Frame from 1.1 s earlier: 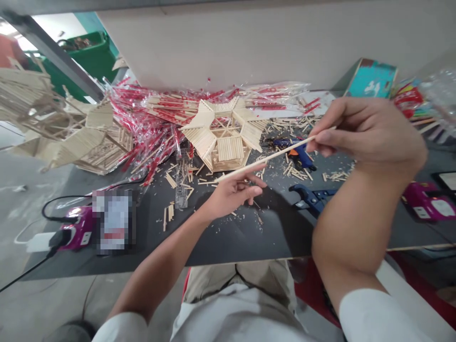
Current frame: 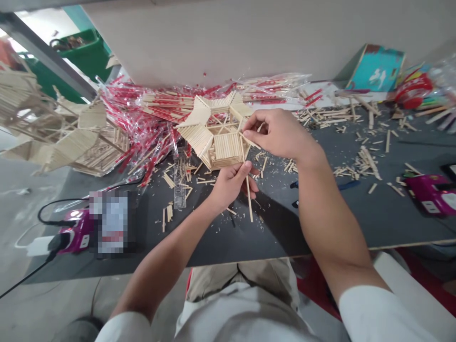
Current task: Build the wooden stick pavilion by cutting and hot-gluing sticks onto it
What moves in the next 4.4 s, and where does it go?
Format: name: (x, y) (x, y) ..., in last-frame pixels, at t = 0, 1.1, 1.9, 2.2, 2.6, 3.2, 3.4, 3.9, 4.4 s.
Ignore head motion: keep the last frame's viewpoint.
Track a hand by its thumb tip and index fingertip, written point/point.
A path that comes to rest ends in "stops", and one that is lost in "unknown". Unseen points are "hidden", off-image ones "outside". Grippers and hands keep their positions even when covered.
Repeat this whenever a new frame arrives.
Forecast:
long thin wooden stick: (247, 179) (245, 177) (248, 180) (247, 181) (245, 184) (216, 183) (217, 183) (216, 184) (211, 187)
left hand: (255, 158)/(257, 176) (245, 155)/(255, 164) (245, 156)/(247, 161) (246, 155)/(247, 162) (247, 161)/(249, 168) (232, 187)/(230, 192) (233, 185)/(231, 192) (232, 182)/(230, 191) (228, 185)/(227, 192)
right hand: (240, 135)/(245, 135) (234, 136)/(243, 135) (239, 134)/(245, 135) (255, 127)/(260, 130) (258, 135)/(262, 136) (238, 184)/(241, 186) (235, 182)/(239, 185) (234, 180)/(238, 185) (231, 183)/(234, 186)

